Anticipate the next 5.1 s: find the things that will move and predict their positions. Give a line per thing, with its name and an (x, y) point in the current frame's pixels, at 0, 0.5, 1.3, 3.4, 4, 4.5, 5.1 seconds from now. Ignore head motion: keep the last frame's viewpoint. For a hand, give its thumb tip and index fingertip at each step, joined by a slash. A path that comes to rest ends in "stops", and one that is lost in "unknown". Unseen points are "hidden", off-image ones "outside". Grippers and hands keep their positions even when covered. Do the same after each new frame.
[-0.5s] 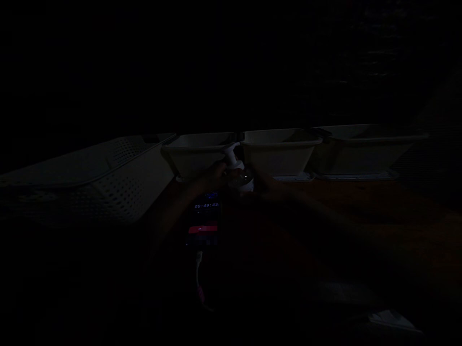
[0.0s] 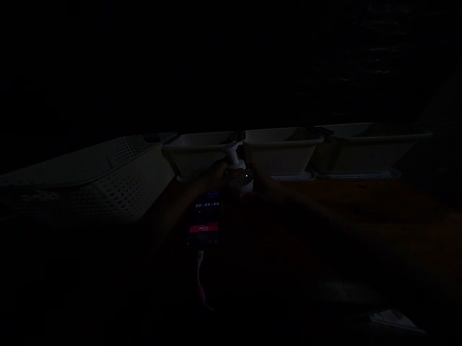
left hand: (245, 170)/(241, 169) (241, 163)/(236, 175) (241, 162)/(237, 174) (246, 166)/(241, 168) (240, 163)/(240, 166) (236, 163)/(237, 165) (244, 165)/(242, 165)
right hand: (239, 198)/(238, 159) (237, 184)/(232, 176) (236, 184)/(230, 177) (240, 188)/(240, 166) (242, 177)/(242, 166) (243, 183)/(243, 168) (240, 186)/(245, 167)

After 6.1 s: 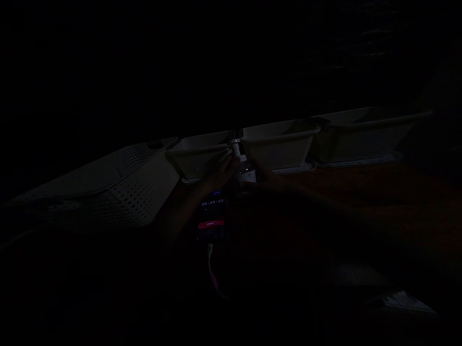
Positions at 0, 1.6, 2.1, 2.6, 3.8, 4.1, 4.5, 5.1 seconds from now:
left hand: (240, 157)/(242, 159) (243, 161)/(241, 162) (243, 161)/(240, 163) (249, 171)/(241, 157) (244, 166)/(242, 167) stops
right hand: (239, 186)/(240, 165) (246, 180)/(247, 167) (245, 183)/(246, 167) unknown

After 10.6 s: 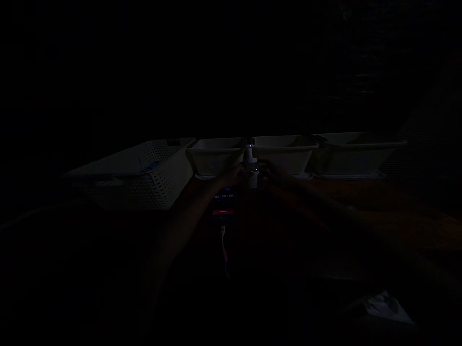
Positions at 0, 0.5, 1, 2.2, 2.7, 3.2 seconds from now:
left hand: (252, 174)/(250, 170) (245, 178)/(249, 171) (233, 158)/(234, 157) (231, 160)/(232, 149) stops
right hand: (259, 170)/(256, 163) (247, 172)/(251, 154) (246, 179)/(249, 156) unknown

